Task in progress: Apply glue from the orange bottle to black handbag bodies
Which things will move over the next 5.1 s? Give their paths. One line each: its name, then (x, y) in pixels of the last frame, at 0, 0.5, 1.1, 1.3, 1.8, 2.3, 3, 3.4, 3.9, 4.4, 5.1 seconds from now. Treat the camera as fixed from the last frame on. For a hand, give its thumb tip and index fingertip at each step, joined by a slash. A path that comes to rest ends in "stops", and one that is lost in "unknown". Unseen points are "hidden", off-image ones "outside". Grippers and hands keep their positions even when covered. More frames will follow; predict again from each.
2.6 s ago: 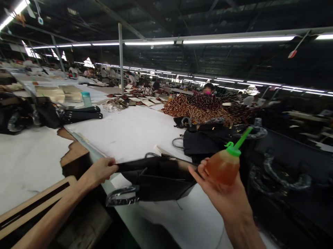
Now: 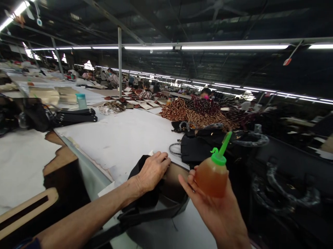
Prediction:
orange glue bottle with green nozzle: (212, 176) (210, 174) (210, 174) (210, 175) (209, 174) (210, 174) (210, 174) (209, 174) (207, 172) (208, 174) (208, 176)
left hand: (168, 164)/(169, 166) (168, 163)/(171, 163) (170, 160)/(172, 163) (170, 160)/(172, 164) (172, 160)/(171, 164) (164, 163)/(169, 167) (166, 164)/(171, 160) (165, 161)/(169, 166) (165, 162)/(169, 165) (166, 164)/(161, 148) (162, 162)/(153, 160)

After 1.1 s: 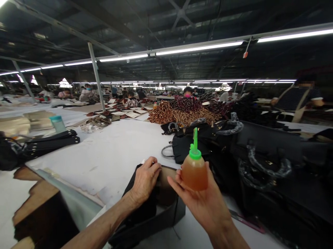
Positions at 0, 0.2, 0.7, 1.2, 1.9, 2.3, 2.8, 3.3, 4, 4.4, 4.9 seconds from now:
black handbag with plastic-wrapped handles: (153, 205) (154, 205) (154, 205) (153, 206) (153, 206) (153, 205) (152, 204) (154, 204) (151, 208) (153, 205) (147, 213)
orange glue bottle with green nozzle: (195, 172) (195, 173) (194, 172) (195, 172) (195, 172) (194, 172) (192, 171) (193, 173) (193, 174) (193, 175) (195, 182)
left hand: (158, 167)/(161, 170) (159, 167)/(162, 170) (160, 166)/(161, 171) (154, 172)/(159, 174) (156, 172)/(159, 167) (154, 170)/(159, 173) (154, 170)/(159, 172) (157, 172)/(149, 157) (150, 172)/(142, 171) (161, 174)/(157, 174) (150, 172)/(149, 171)
right hand: (202, 162)/(189, 164) (202, 163)/(189, 164) (202, 162)/(189, 164) (202, 162)/(189, 163) (201, 163)/(189, 164) (201, 163)/(188, 163) (200, 162)/(188, 163) (200, 163)/(187, 164) (200, 164)/(187, 165) (200, 165)/(186, 167) (202, 169)/(187, 171)

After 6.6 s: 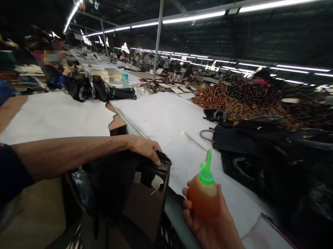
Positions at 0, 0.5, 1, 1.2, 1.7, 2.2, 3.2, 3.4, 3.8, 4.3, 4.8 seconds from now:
black handbag with plastic-wrapped handles: (127, 197) (92, 228) (112, 199) (113, 198) (89, 242) (93, 248) hidden hidden outside outside outside
orange glue bottle with green nozzle: (204, 196) (188, 200) (181, 161) (181, 163) (200, 194) (206, 211) (201, 210) (194, 207) (181, 201) (199, 207) (187, 211)
left hand: (159, 166)/(160, 168) (129, 194)/(132, 195) (128, 193)/(129, 199) (130, 192)/(131, 199) (132, 197)/(137, 196) (136, 202)/(140, 199) unknown
right hand: (213, 183)/(194, 183) (196, 187)/(183, 193) (191, 155)/(178, 159) (190, 156)/(177, 161) (206, 186)/(195, 181) (205, 210)/(210, 185) (198, 212)/(203, 187) unknown

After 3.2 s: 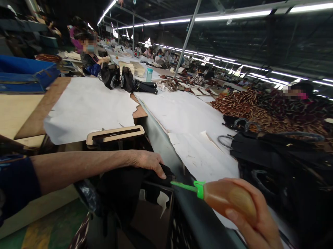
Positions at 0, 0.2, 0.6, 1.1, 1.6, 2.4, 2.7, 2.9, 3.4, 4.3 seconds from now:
orange glue bottle with green nozzle: (228, 199) (220, 195) (206, 189) (222, 198) (210, 199) (225, 196) (225, 200) (226, 205) (226, 200) (224, 214)

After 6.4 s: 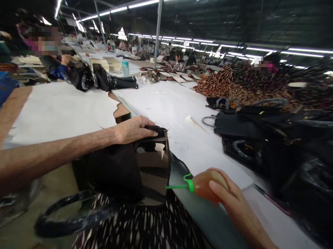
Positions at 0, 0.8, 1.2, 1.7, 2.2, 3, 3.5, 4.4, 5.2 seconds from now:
black handbag with plastic-wrapped handles: (130, 169) (170, 140) (172, 141) (171, 147) (170, 151) (169, 159) (169, 162) stops
orange glue bottle with green nozzle: (209, 186) (227, 152) (220, 145) (219, 149) (217, 154) (216, 162) (216, 166) (214, 182) (218, 202)
left hand: (159, 136)/(159, 139) (192, 115)/(188, 118) (192, 118)/(189, 120) (189, 127)/(190, 126) (189, 133)/(189, 131) (188, 144)/(188, 141) (185, 151)/(187, 149) (186, 153)/(187, 150) (188, 151)/(188, 147)
right hand: (210, 179)/(206, 173) (229, 148)/(227, 148) (222, 142)/(226, 139) (219, 147)/(224, 141) (216, 151)/(221, 146) (215, 159)/(218, 154) (215, 162)/(218, 157) (213, 179)/(214, 172) (217, 196)/(219, 188)

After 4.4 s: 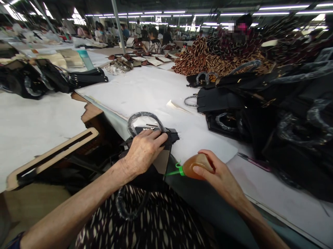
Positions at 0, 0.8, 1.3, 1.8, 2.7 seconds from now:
black handbag with plastic-wrapped handles: (144, 163) (145, 163) (145, 157) (144, 149) (142, 152)
orange glue bottle with green nozzle: (198, 167) (203, 186) (218, 194) (233, 194) (216, 181)
right hand: (196, 165)/(198, 155) (201, 182)/(204, 170) (231, 203)/(217, 184) (237, 183)/(214, 178) (218, 177)/(221, 167)

